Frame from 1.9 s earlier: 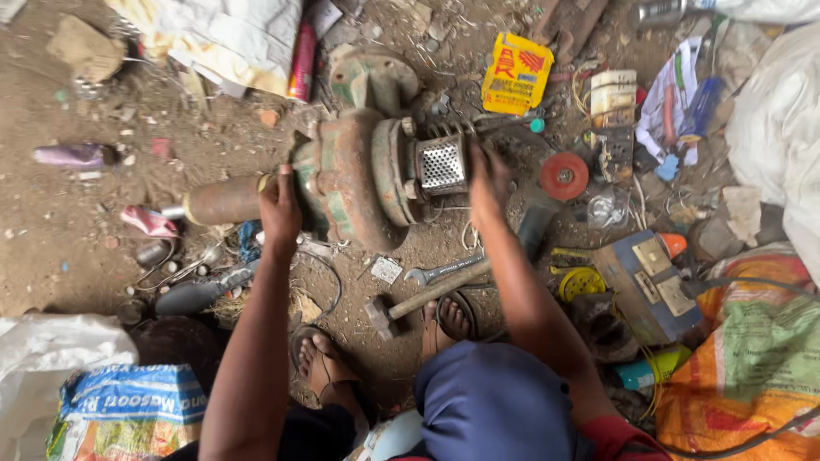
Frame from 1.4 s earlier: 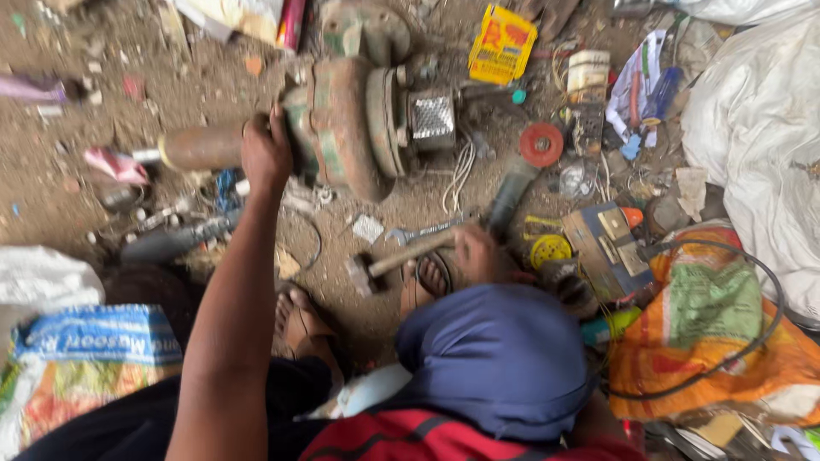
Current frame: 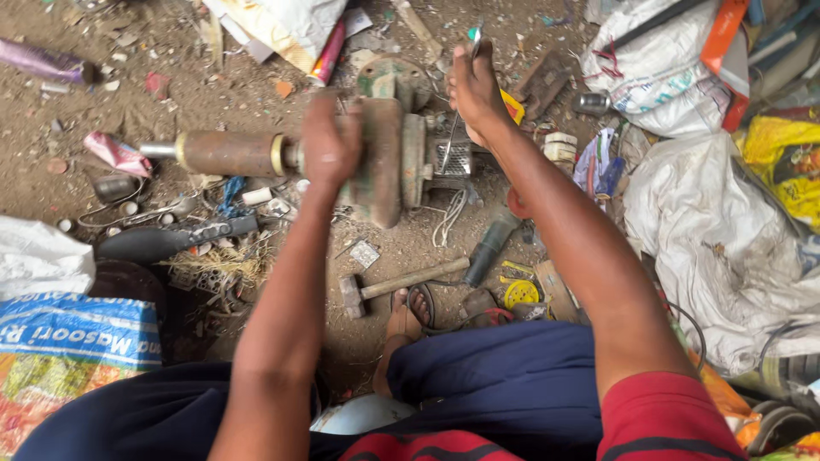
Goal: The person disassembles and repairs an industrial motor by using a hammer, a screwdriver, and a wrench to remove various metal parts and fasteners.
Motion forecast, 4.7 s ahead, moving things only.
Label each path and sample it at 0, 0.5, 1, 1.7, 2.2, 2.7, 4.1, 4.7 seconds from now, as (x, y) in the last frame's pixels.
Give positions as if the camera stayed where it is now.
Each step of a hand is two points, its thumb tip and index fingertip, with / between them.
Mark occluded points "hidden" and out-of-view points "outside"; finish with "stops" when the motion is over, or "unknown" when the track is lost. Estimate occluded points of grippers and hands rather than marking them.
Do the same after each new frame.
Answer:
steel open-ended wrench: (457, 113) (456, 100) (466, 114) (472, 131) (456, 140) (509, 133) (449, 212) (449, 209)
left hand: (348, 114)/(342, 97) (398, 125)/(395, 112) (400, 126)/(395, 114) (412, 141)/(409, 127) unknown
right hand: (457, 51)/(462, 59) (444, 53)/(451, 54) (460, 88)/(460, 80) (464, 104)/(468, 113) (438, 123)/(446, 135) (517, 94)/(497, 117) (454, 239)/(460, 214) (462, 223)/(460, 207)

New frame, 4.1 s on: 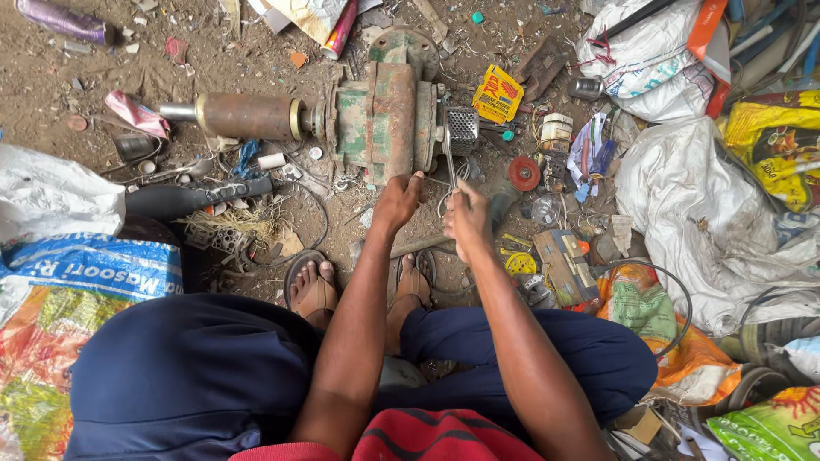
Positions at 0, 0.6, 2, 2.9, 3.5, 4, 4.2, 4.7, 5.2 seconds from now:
steel open-ended wrench: (450, 169) (451, 163) (431, 168) (431, 172) (439, 172) (437, 168) (436, 162) (431, 165) (423, 165)
wooden-handled hammer: (413, 246) (413, 246) (417, 236) (487, 123) (509, 71) (519, 79) (513, 99) (498, 106) (514, 122)
left hand: (419, 174)/(418, 190) (414, 175)/(417, 198) (443, 179)/(429, 198) (448, 180)/(444, 191) (453, 187)/(450, 205) (454, 187)/(447, 197) (455, 183)/(447, 193) (452, 181)/(438, 191) (443, 179)/(429, 188)
right hand: (454, 194)/(459, 173) (463, 175)/(460, 163) (419, 246)/(418, 240) (508, 147)/(519, 155) (522, 110)/(532, 117) (537, 118)/(555, 132) (536, 130)/(532, 131) (515, 136)/(529, 136) (524, 144)/(542, 136)

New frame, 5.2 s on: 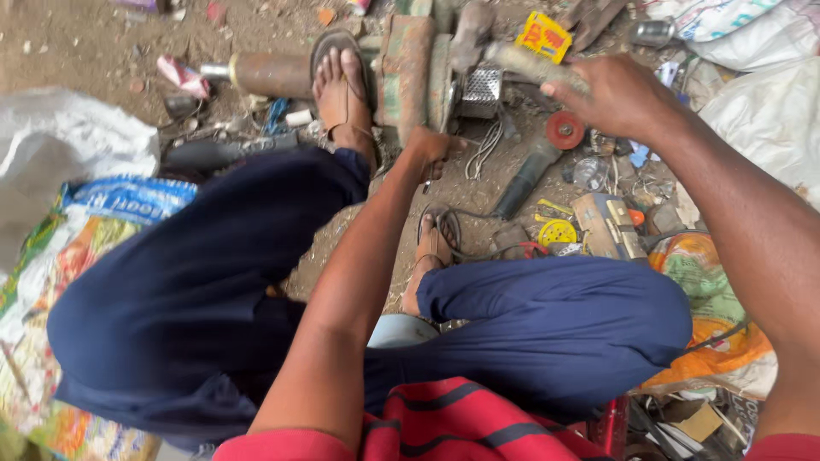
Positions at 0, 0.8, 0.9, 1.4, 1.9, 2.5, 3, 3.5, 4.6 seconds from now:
steel open-ended wrench: (443, 128) (450, 131) (449, 128) (451, 130) (455, 134) (459, 153) (469, 151) (464, 131) (451, 66)
wooden-handled hammer: (528, 64) hidden hidden hidden hidden (496, 118) (499, 130) (599, 86) (582, 91)
left hand: (465, 143)/(449, 153) (460, 151)/(448, 156) (461, 149)/(449, 153) (467, 149)/(453, 159) (470, 153)/(453, 160) (475, 169)/(444, 167) (476, 160)/(461, 174) (472, 142)/(463, 168) (433, 66)/(430, 70)
right hand: (546, 94)/(573, 85) (578, 77)/(585, 81) (568, 83)/(577, 92) (561, 111)/(571, 105) (533, 120)/(531, 116) (513, 141)/(541, 131) (516, 147)/(536, 139) (588, 114)/(604, 136) (586, 117)/(596, 92)

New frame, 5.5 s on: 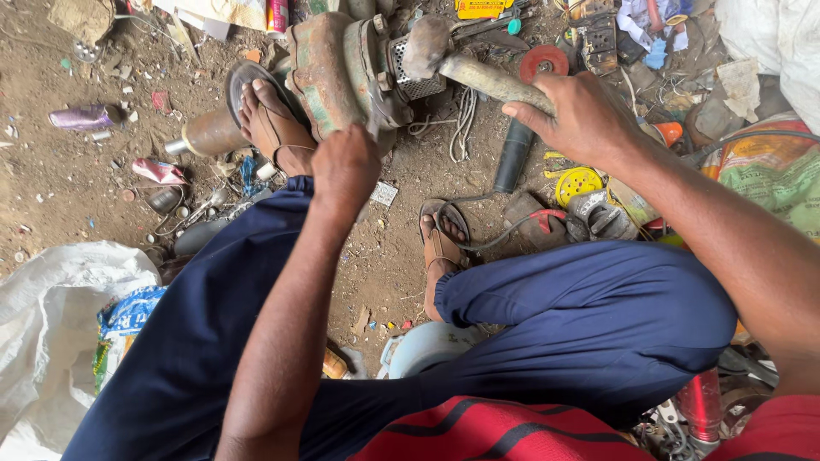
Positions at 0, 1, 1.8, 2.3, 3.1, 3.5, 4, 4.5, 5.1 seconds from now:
steel open-ended wrench: (373, 125) (359, 88) (364, 117) (365, 124) (370, 129) (382, 144) (395, 160) (393, 170) (396, 162)
wooden-handled hammer: (489, 79) (481, 85) (455, 50) (417, 21) (419, 24) (420, 25) (445, 85) (447, 109) (434, 113)
left hand: (367, 136)/(359, 142) (340, 91)/(343, 91) (349, 120)/(344, 139) (353, 132)/(350, 148) (376, 137)/(358, 155) (386, 158)/(375, 170) (404, 186)/(391, 195) (406, 195)/(396, 206) (411, 184)/(406, 196)
right hand: (507, 114)/(541, 104) (503, 118)/(532, 102) (482, 78)/(507, 93) (461, 34)/(484, 49) unknown

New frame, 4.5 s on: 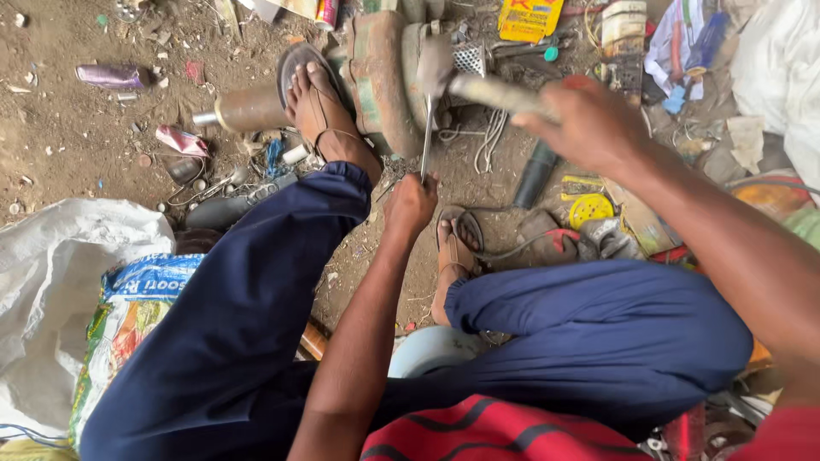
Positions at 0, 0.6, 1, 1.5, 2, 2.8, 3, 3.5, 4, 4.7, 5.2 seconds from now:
steel open-ended wrench: (425, 154) (430, 147) (432, 152) (436, 163) (427, 126) (396, 39) (414, 11) (411, 57) (406, 79) (440, 76) hidden
wooden-handled hammer: (500, 95) (486, 97) (504, 111) (550, 46) (542, 109) (542, 130) (536, 129) (501, 122) (470, 138) (482, 171) (482, 171)
left hand: (436, 179)/(423, 191) (441, 170)/(433, 182) (447, 169)/(447, 174) (446, 183)/(450, 194) (428, 147)/(431, 158) (391, 22)/(381, 31) (393, 7)/(383, 10) (403, 67)/(396, 52) (395, 86)/(381, 84) (405, 89)/(395, 59) (366, 108)/(411, 103)
right hand: (523, 124)/(555, 119) (516, 134)/(544, 121) (525, 142)/(551, 129) (564, 84)/(591, 87) (554, 141)/(581, 141) (558, 151)/(583, 161) (551, 146)/(573, 158) (498, 136)/(505, 151) (473, 155)/(490, 125) (466, 88)/(462, 76) (399, 124)/(398, 136)

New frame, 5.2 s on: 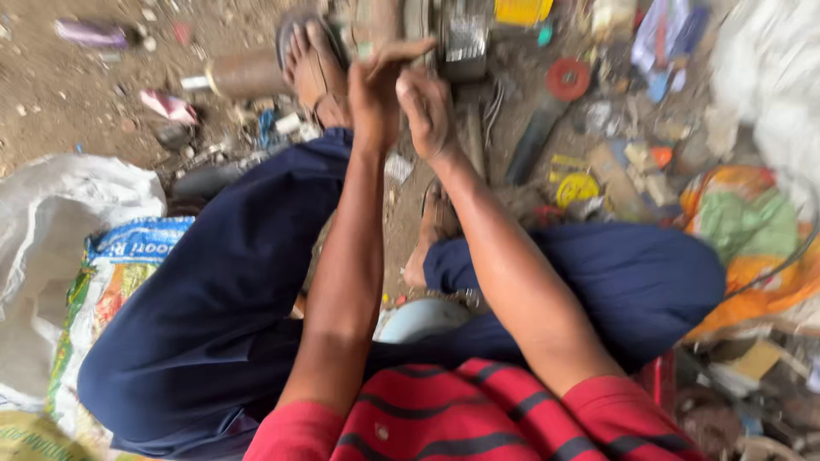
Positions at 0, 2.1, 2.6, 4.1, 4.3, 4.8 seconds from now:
steel open-ended wrench: hidden (532, 281) (489, 155) (478, 159) (469, 151) (478, 151)
right hand: (402, 82)/(400, 96) (516, 267)/(506, 268) (486, 194)/(492, 188) (469, 172)/(473, 184) (469, 169)/(469, 176) (480, 166)/(481, 171)

